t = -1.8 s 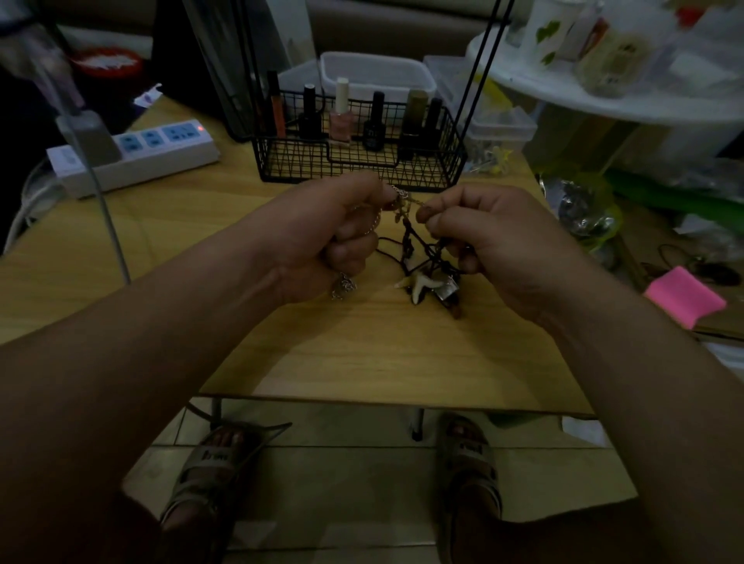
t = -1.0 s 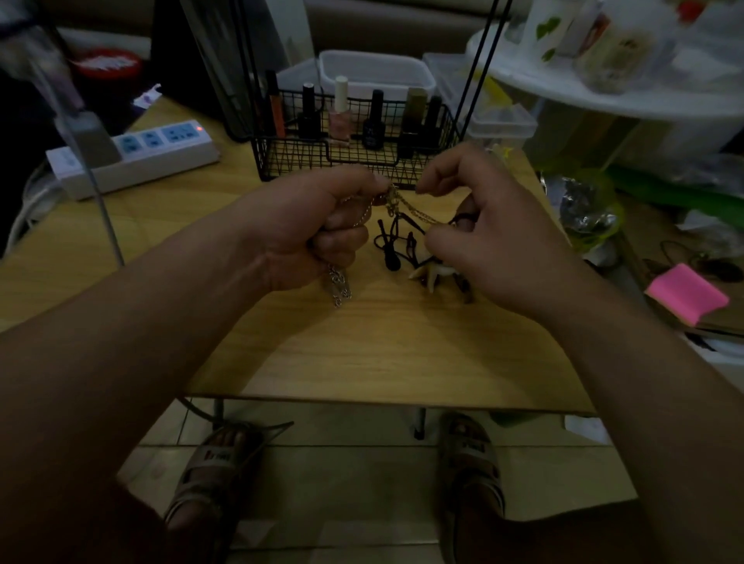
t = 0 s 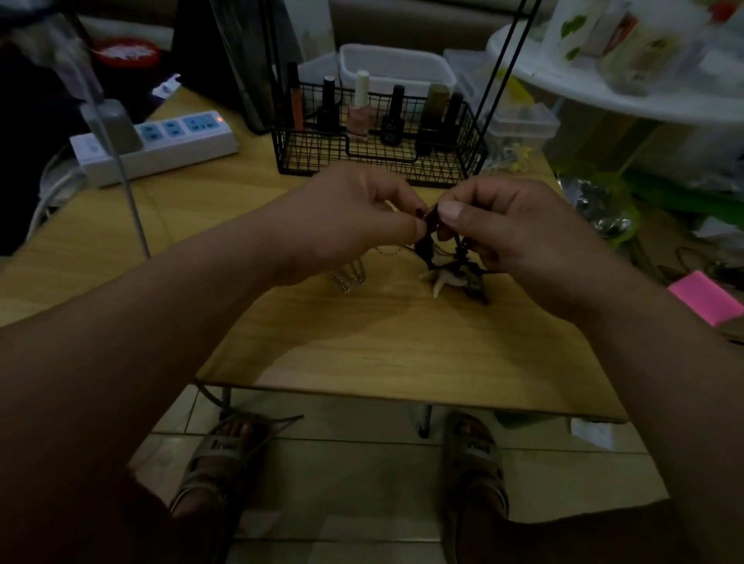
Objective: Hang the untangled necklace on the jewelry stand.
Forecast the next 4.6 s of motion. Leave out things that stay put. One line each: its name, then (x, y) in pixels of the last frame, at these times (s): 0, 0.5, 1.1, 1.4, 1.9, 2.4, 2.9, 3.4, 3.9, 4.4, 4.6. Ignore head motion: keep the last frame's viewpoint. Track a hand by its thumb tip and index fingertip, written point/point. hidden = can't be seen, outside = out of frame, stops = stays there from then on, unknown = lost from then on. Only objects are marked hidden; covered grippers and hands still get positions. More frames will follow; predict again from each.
tangled bunch of necklaces: (432, 250) (438, 251) (440, 253) (441, 254) (444, 256) (447, 259) (444, 264) (440, 256) (459, 243) (454, 251) (451, 252)
left hand: (418, 230)/(422, 227) (418, 204)/(416, 212) (418, 235)/(421, 224) (424, 230)/(420, 227) (438, 231)/(428, 213) (430, 210)/(429, 228) (414, 223)/(401, 220) (400, 217)/(400, 205) (397, 229)/(388, 236) (424, 233)/(435, 218) (425, 242)/(422, 230)
right hand: (444, 210)/(436, 225) (455, 207)/(451, 229) (455, 205)/(454, 224) (454, 206)/(452, 223) (450, 198)/(446, 219) (454, 220)/(442, 230) (454, 248)/(447, 248) (450, 247)/(456, 247) (457, 203)/(446, 215) (450, 205)/(440, 229) (445, 209)/(439, 234)

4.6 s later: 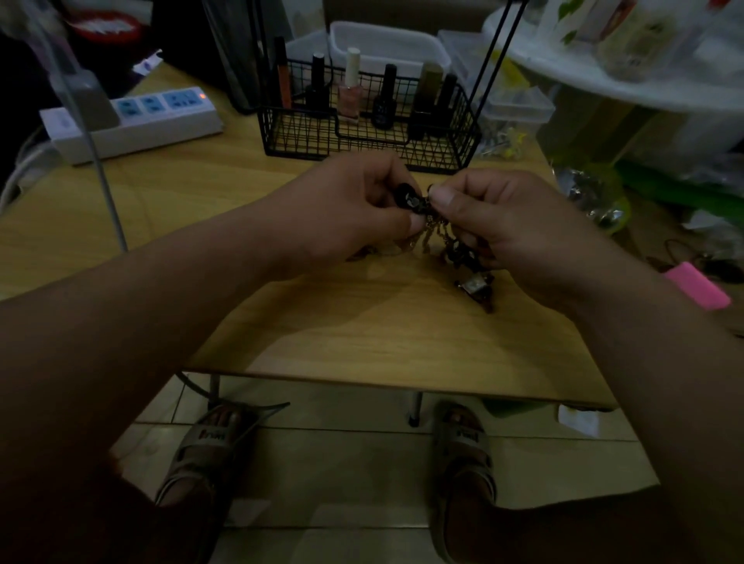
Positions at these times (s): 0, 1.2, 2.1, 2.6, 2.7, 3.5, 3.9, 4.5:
tangled bunch of necklaces: (442, 236) (430, 243) (423, 247) (427, 247) (429, 248) (447, 248) (472, 235) (450, 249)
left hand: (415, 226)/(412, 214) (417, 219)/(417, 215) (410, 207)/(418, 180) (399, 181)/(416, 161) (401, 185)/(417, 164) (403, 189)/(416, 169) (413, 270)/(412, 203) (359, 198)/(361, 202)
right hand: (436, 192)/(430, 217) (439, 198)/(437, 223) (427, 228)/(430, 228) (435, 235)/(440, 249) (436, 225)/(444, 241) (486, 168)/(485, 185) (538, 133)/(524, 142) (461, 223)/(473, 258)

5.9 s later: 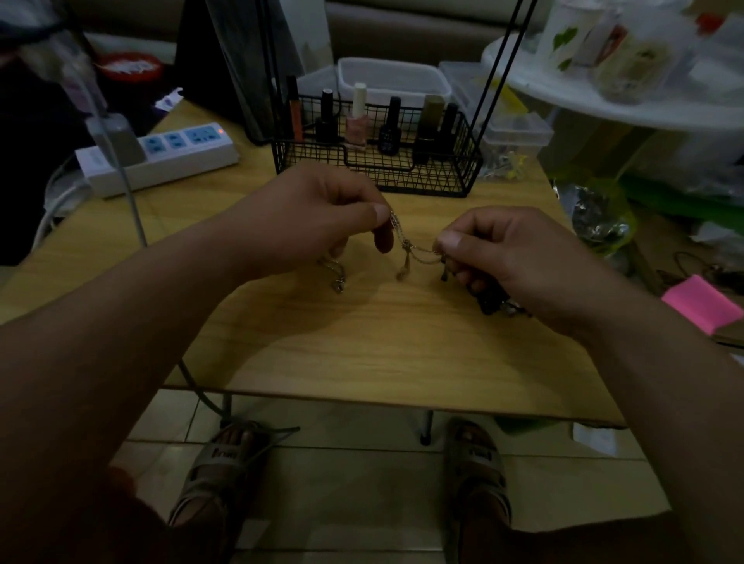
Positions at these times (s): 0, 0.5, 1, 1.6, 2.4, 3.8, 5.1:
tangled bunch of necklaces: (428, 258) (427, 237) (434, 248) (425, 252) (435, 251) stops
left hand: (382, 209)/(389, 233) (389, 216)/(383, 228) (410, 243)/(422, 237) (407, 237)/(426, 208) (405, 238)/(399, 237) (403, 212)/(410, 231) (431, 246)/(412, 249)
right hand: (442, 239)/(436, 252) (443, 213)/(429, 226) (451, 217)/(433, 225) (422, 228)/(414, 237) (444, 200)/(443, 204) (463, 200)/(459, 200) (427, 203)/(434, 205)

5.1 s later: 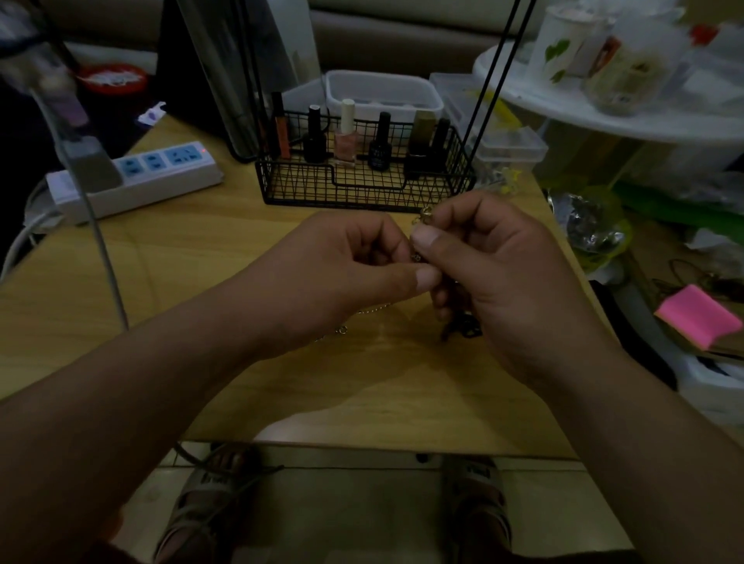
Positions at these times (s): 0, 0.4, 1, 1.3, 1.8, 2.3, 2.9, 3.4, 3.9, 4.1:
tangled bunch of necklaces: (432, 285) (415, 268) (404, 265) (402, 262) (401, 277) (391, 273) (395, 276) (411, 257) (406, 275) (407, 279)
left hand: (424, 281)/(404, 282) (400, 257)/(401, 272) (392, 261)/(397, 277) (394, 256)/(396, 261) (403, 260)/(401, 261) (395, 233)/(400, 250) (398, 232)/(405, 242) (396, 248)/(408, 261) (405, 253)/(415, 263) (404, 255)/(411, 264)
right hand: (419, 235)/(426, 237) (437, 230)/(423, 232) (400, 272)/(405, 266) (406, 270)/(408, 261) (401, 270)/(408, 274) (408, 250)/(407, 263) (406, 251)/(404, 263) (428, 265)/(417, 262) (403, 272)/(418, 266) (404, 270)/(421, 270)

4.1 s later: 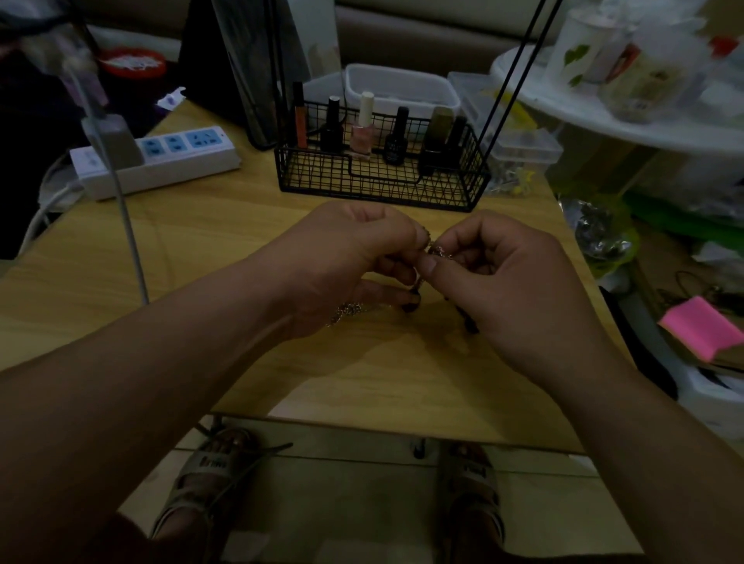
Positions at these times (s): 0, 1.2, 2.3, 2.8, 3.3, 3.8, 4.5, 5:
tangled bunch of necklaces: (421, 267) (435, 271) (432, 264) (443, 265) (440, 271) (434, 268) (445, 282) (446, 284)
left hand: (419, 244)/(425, 253) (415, 226)/(417, 240) (425, 225)/(424, 236) (414, 238)/(411, 254) (403, 240)/(397, 242) (402, 242)/(392, 253) (418, 277)/(425, 284) (405, 247)/(415, 271)
right hand: (419, 258)/(435, 259) (445, 244)/(441, 250) (432, 264)/(418, 268) (476, 234)/(483, 236) (461, 233)/(468, 235) (465, 223)/(463, 227) (467, 214)/(465, 219) (495, 194)/(493, 193)

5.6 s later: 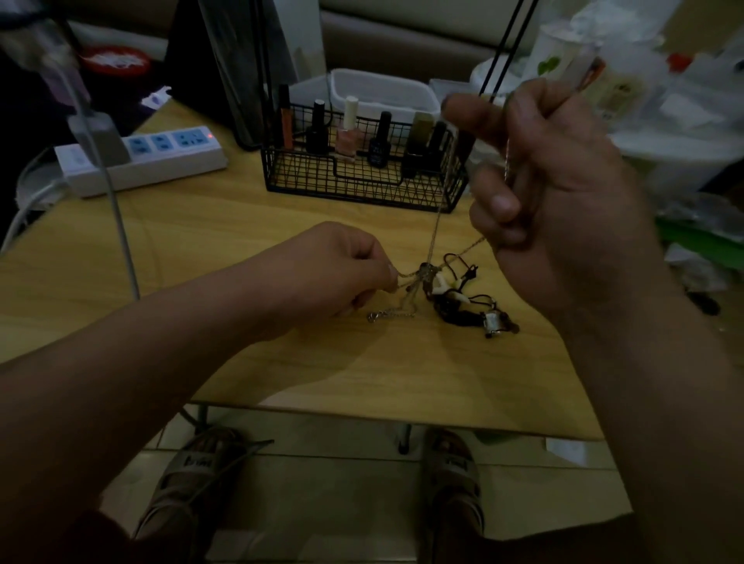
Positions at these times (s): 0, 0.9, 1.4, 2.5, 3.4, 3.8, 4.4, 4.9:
tangled bunch of necklaces: (435, 285) (422, 272) (364, 242) (392, 272) (391, 268) (391, 267) (400, 247) (396, 253)
left hand: (391, 274)/(391, 289) (356, 162)/(350, 186) (398, 39)/(433, 76) (402, 251)/(436, 177) (404, 229)/(409, 160) (388, 235)/(407, 162) (336, 168)/(353, 158) (352, 152)/(367, 156)
right hand: (509, 113)/(511, 121) (584, 56)/(592, 58) (594, 108)/(594, 112) (452, 155)/(446, 187) (429, 205)/(417, 230) (403, 229)/(400, 234) (471, 186)/(449, 212) (472, 173)/(460, 194)

